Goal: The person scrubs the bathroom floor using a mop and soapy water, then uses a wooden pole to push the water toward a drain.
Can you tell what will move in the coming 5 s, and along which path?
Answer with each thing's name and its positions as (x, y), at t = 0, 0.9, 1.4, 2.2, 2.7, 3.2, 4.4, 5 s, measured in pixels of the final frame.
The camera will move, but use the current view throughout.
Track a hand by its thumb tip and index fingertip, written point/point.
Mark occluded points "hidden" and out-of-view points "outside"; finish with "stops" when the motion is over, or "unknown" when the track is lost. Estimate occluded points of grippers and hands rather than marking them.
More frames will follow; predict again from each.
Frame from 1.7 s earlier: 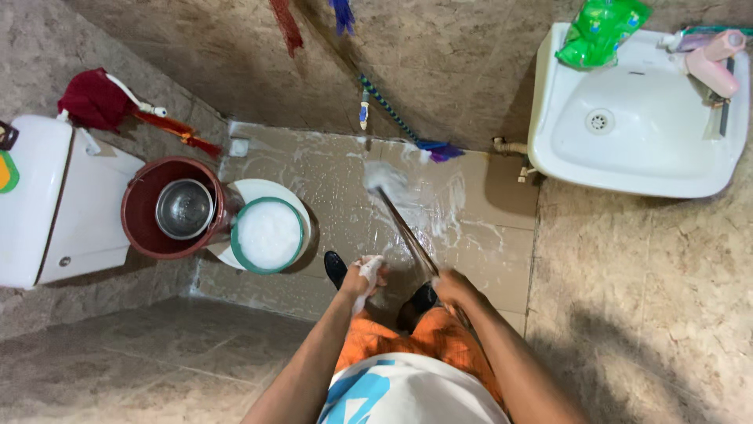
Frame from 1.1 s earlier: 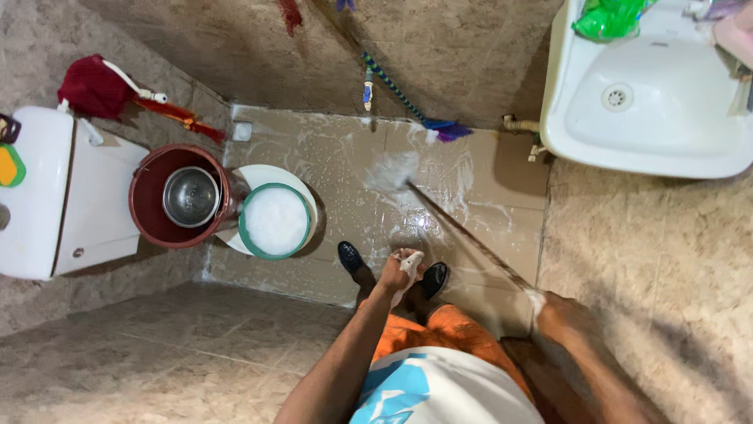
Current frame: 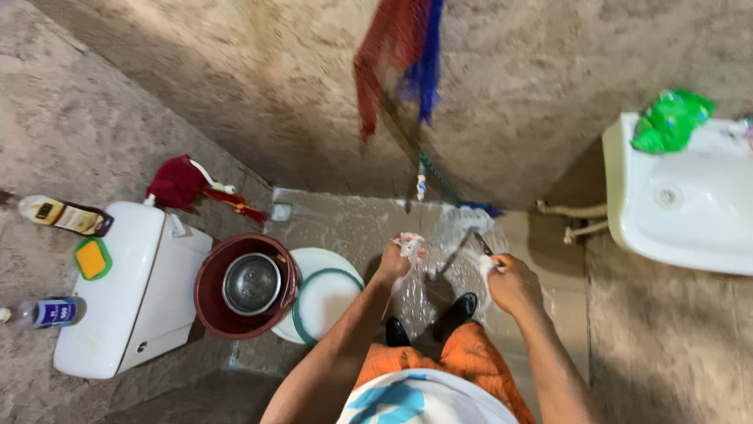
string mop with dark wooden handle: (482, 244) (447, 169) (463, 181) (499, 257) (478, 269) (505, 299) (494, 311) (448, 268)
long-handled broom with blue-purple bristles: (424, 159) (394, 149) (393, 154) (435, 192) (397, 250) (385, 267) (380, 283) (387, 270)
red mesh bath net: (386, 47) outside outside (403, 108) stops
left hand: (415, 240)/(419, 238) (367, 80)/(345, 76) (369, 92)/(359, 83) (447, 170)/(446, 170) (410, 248)/(408, 243) (406, 272)/(403, 272) (399, 278)/(394, 293) (392, 277)/(383, 282)
right hand: (486, 263)/(491, 259) (412, 131)/(425, 141) (428, 134)/(439, 144) (536, 300)/(534, 288) (494, 326)/(490, 325) (537, 367)/(535, 375) (549, 399)/(547, 387) (481, 348)/(483, 337)

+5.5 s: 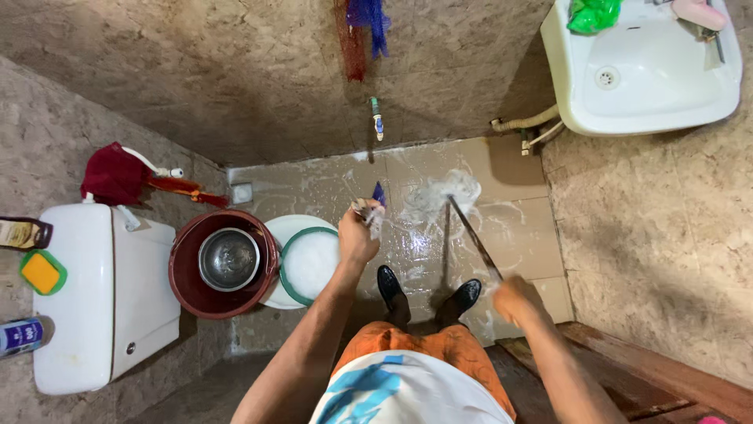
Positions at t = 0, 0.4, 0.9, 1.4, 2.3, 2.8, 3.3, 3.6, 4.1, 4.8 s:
string mop with dark wooden handle: (473, 236) (453, 212) (431, 204) (453, 245) (466, 239) (438, 204) (479, 244) (442, 194) (475, 237) (473, 248)
long-handled broom with blue-purple bristles: (369, 210) (356, 205) (353, 209) (357, 201) (381, 208) (379, 228) (382, 232) (390, 216) (386, 192) (391, 194)
left hand: (380, 216)/(377, 206) (363, 195)/(360, 195) (359, 205)/(357, 202) (361, 202)/(359, 200) (385, 211)/(379, 205) (380, 228)/(377, 226) (386, 227)/(382, 225) (397, 217)/(394, 213) (398, 194)/(394, 191) (400, 216)/(402, 190)
right hand: (507, 300)/(509, 301) (488, 286)/(491, 280) (452, 272)/(454, 269) (506, 307)/(507, 303) (531, 289)/(529, 284) (495, 255)/(489, 249) (532, 304)/(532, 297) (487, 245)/(487, 241) (518, 299)/(520, 296) (510, 316)/(513, 313)

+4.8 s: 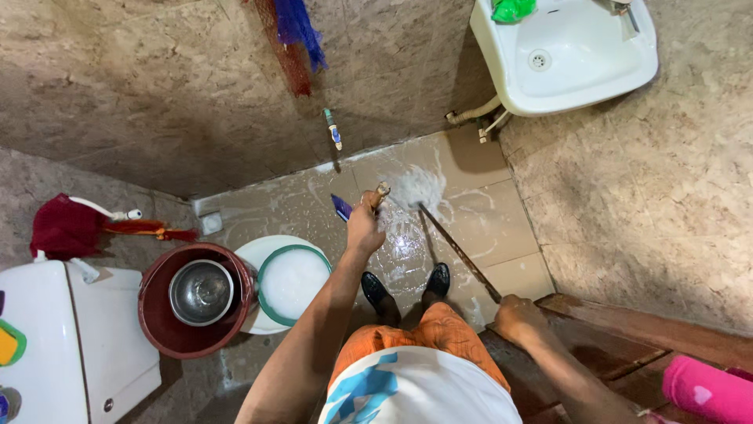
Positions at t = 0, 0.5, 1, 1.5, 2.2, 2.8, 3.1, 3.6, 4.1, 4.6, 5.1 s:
string mop with dark wooden handle: (456, 249) (437, 204) (415, 233) (425, 239) (407, 210) (432, 223) (436, 197) (444, 219) (445, 206) (429, 197) (417, 239)
long-handled broom with blue-purple bristles: (366, 205) (359, 201) (332, 212) (337, 198) (328, 216) (347, 191) (355, 186) (351, 188) (342, 194) (340, 205) (323, 225)
left hand: (378, 226)/(376, 200) (371, 215)/(369, 202) (343, 218)/(342, 213) (349, 207)/(346, 201) (341, 222)/(337, 217) (364, 210)/(357, 195) (370, 193)/(367, 187) (360, 187)/(357, 188) (353, 194)/(350, 193) (348, 203)/(343, 200) (328, 225)/(327, 225)
right hand: (500, 313)/(504, 309) (465, 261)/(465, 258) (450, 298)/(455, 296) (478, 299)/(479, 295) (465, 260)/(466, 256) (471, 284)/(473, 281) (473, 262)/(471, 253) (476, 275)/(479, 273) (493, 272)/(489, 258) (458, 259)/(456, 256) (447, 303)/(454, 298)

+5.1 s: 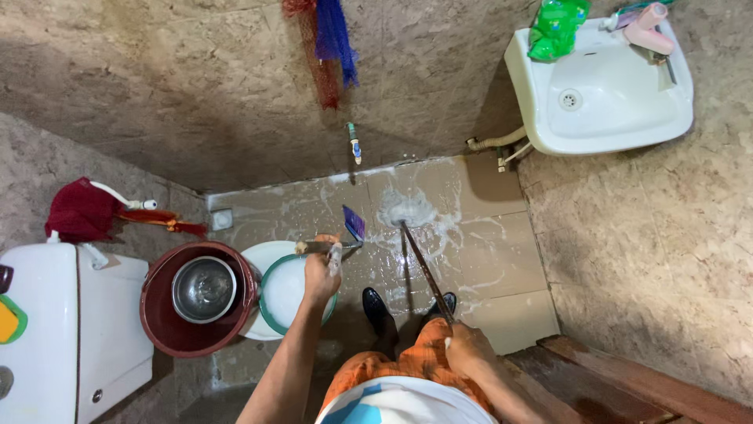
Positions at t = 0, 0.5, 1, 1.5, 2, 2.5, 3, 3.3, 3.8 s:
string mop with dark wooden handle: (425, 269) (404, 253) (402, 267) (434, 262) (417, 242) (425, 248) (428, 242) (393, 231) (309, 206)
long-handled broom with blue-purple bristles: (333, 246) (326, 263) (335, 257) (333, 238) (335, 237) (334, 249) (318, 245) (289, 245) (178, 225)
left hand: (338, 247)/(337, 246) (331, 261)/(329, 256) (342, 259)/(339, 255) (336, 240)/(333, 235) (340, 242)/(339, 241) (336, 249)/(334, 247) (312, 237)/(308, 236) (282, 241)/(276, 240) (159, 219)/(150, 217)
right hand: (449, 338)/(456, 334) (442, 318)/(441, 310) (434, 328)/(436, 323) (490, 321)/(496, 323) (459, 294)/(466, 295) (480, 297)/(483, 292) (474, 276)/(476, 271) (404, 256)/(400, 249) (275, 209)/(282, 206)

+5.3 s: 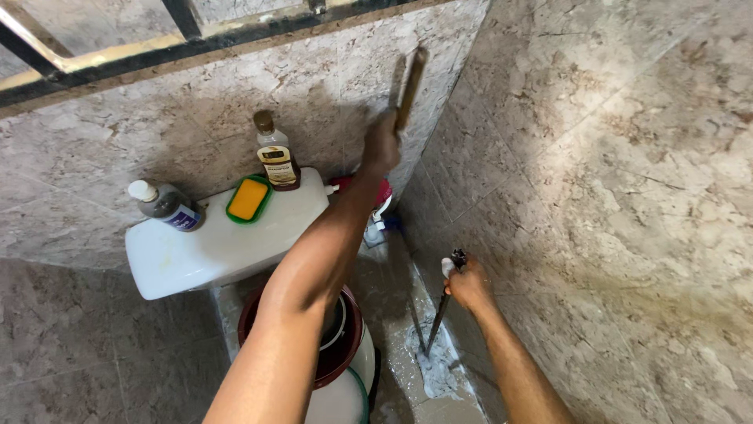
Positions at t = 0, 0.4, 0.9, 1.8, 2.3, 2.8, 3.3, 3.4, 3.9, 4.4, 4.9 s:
string mop with dark wooden handle: (439, 316) (444, 312) (444, 311) (451, 401) outside outside outside outside (432, 411) outside (417, 356)
long-handled broom with blue-purple bristles: (391, 147) (383, 161) (371, 203) stops
left hand: (393, 130)/(401, 118) (387, 151)/(389, 153) (363, 185)/(387, 183) (340, 305)/(387, 292) outside outside outside outside outside outside outside
right hand: (444, 261)/(452, 258) (446, 254)/(454, 253) (458, 247)/(463, 245) (486, 349)/(489, 340) outside outside outside outside outside outside (434, 414)/(436, 405)

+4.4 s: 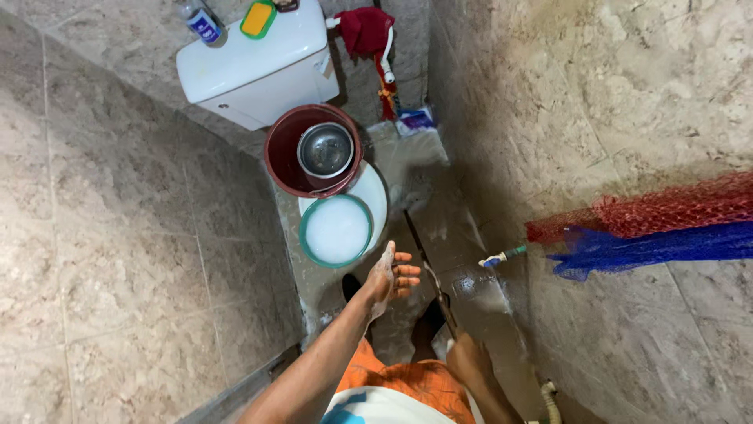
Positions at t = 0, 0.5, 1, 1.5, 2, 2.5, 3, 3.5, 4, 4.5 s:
string mop with dark wooden handle: (428, 269) (430, 186) (452, 282) (413, 255) (470, 348) (445, 318) (404, 387) (438, 382) (466, 351) (448, 218)
left hand: (389, 242)/(409, 257) (370, 269)/(394, 279) (414, 284)/(434, 297) (388, 310)/(412, 321) (387, 370)/(410, 384) (355, 404)/(376, 413) (371, 417)/outside (374, 395)/(395, 406) (381, 364)/(402, 380) (378, 266)/(404, 280)
right hand: (454, 336)/(457, 330) (443, 237)/(447, 234) (480, 363)/(487, 349) (440, 307)/(442, 297) outside (458, 403)/(463, 392) outside outside outside (464, 279)/(469, 276)

